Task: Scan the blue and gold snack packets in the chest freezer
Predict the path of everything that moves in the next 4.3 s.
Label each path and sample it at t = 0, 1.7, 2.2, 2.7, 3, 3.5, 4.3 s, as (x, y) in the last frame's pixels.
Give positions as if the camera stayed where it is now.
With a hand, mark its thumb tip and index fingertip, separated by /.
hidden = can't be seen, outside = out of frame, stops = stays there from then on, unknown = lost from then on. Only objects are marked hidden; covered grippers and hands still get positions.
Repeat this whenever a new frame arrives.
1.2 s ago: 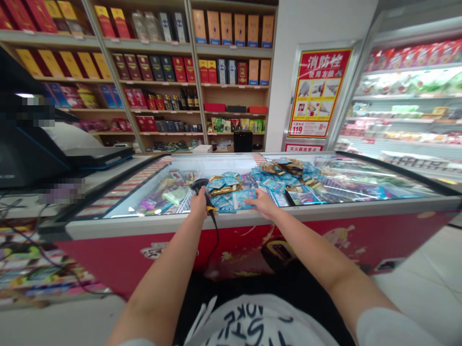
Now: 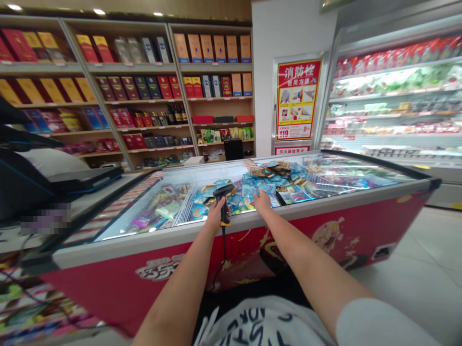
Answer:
black and yellow barcode scanner: (223, 196) (225, 200) (210, 197) (213, 200) stops
left hand: (225, 197)/(226, 205) (228, 202)/(228, 208) (214, 199)/(214, 205) (217, 201)/(217, 206) stops

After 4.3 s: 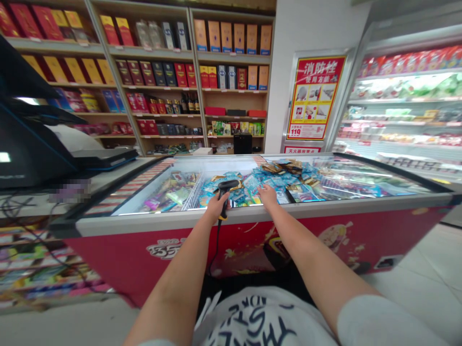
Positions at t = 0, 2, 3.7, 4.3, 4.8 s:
blue snack packet: (253, 189) (261, 184) hidden hidden hidden
gold snack packet: hidden hidden hidden (245, 188) (255, 182)

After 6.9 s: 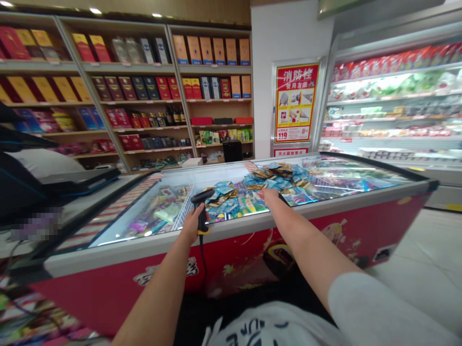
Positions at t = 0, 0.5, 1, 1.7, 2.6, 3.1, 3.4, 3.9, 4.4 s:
black and yellow barcode scanner: (201, 202) (205, 203) (205, 204) (221, 198) (223, 202) (220, 202) (214, 201) stops
blue snack packet: hidden (226, 207) (226, 207) (244, 194) (244, 196) (255, 191) hidden hidden hidden
left hand: (205, 203)/(206, 210) (208, 205)/(209, 211) (208, 206)/(209, 215) (224, 201)/(225, 208) (224, 205)/(225, 215) (223, 205)/(223, 213) (217, 203)/(218, 211) (216, 205)/(216, 215) (216, 205)/(216, 214)
right hand: (260, 186)/(260, 185) (230, 200)/(232, 205) (235, 202)/(233, 202) (246, 198)/(247, 193) (245, 200)/(245, 197) (253, 192)/(254, 191) (252, 192)/(253, 190) (227, 210)/(236, 205) (239, 203)/(238, 206)

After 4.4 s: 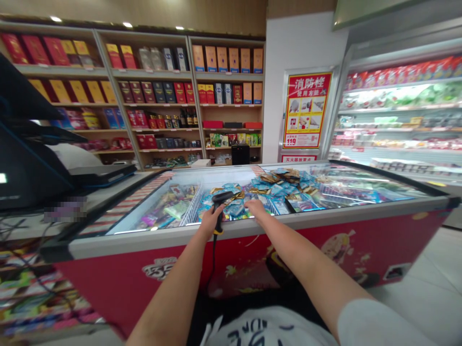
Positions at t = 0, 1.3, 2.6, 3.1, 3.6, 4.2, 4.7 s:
blue snack packet: (237, 207) (252, 202) (265, 189) hidden hidden hidden hidden
blue snack packet: hidden hidden hidden (237, 212) (239, 211) (255, 203) (256, 198)
right hand: (245, 205)/(244, 208) (257, 202)/(255, 199) (263, 191)/(267, 189) (248, 200)/(251, 205) (241, 211)/(244, 208) (260, 202)/(259, 199) (262, 202)/(262, 199)

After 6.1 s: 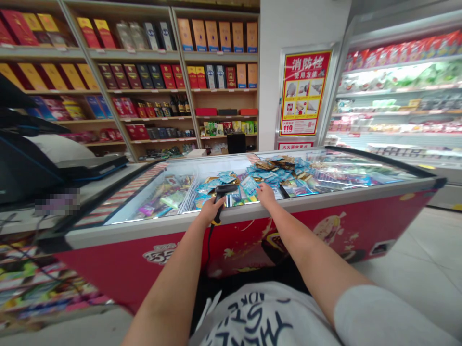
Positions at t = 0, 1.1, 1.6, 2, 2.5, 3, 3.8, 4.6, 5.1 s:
blue snack packet: (250, 186) (270, 179) hidden hidden hidden hidden hidden hidden hidden
blue snack packet: hidden hidden hidden (234, 195) (235, 193) (233, 195) (230, 196) (253, 176) hidden
right hand: (256, 189)/(256, 186) (269, 180)/(270, 176) (242, 192)/(242, 193) (238, 191)/(239, 188) (236, 193)/(239, 191) (240, 192)/(240, 192) (237, 200)/(233, 200) (259, 180)/(256, 173) (248, 186)/(240, 179)

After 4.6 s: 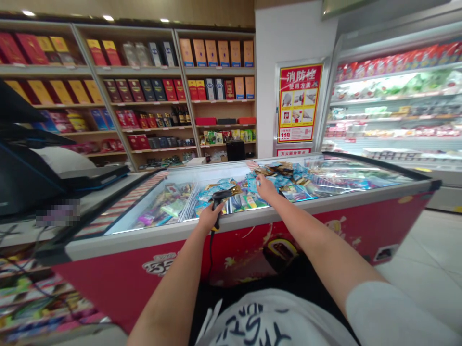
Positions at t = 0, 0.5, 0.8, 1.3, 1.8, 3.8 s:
black and yellow barcode scanner: (219, 199) (220, 200) (220, 200) (221, 200) (223, 200) (208, 200)
left hand: (223, 203)/(221, 211) (223, 204)/(221, 211) (223, 204)/(221, 212) (223, 204)/(221, 212) (225, 205)/(223, 214) (211, 203)/(210, 212)
right hand: (259, 186)/(256, 179) (248, 192)/(240, 186) (248, 190)/(245, 187) (246, 199)/(245, 187) (244, 201)/(247, 190) unknown

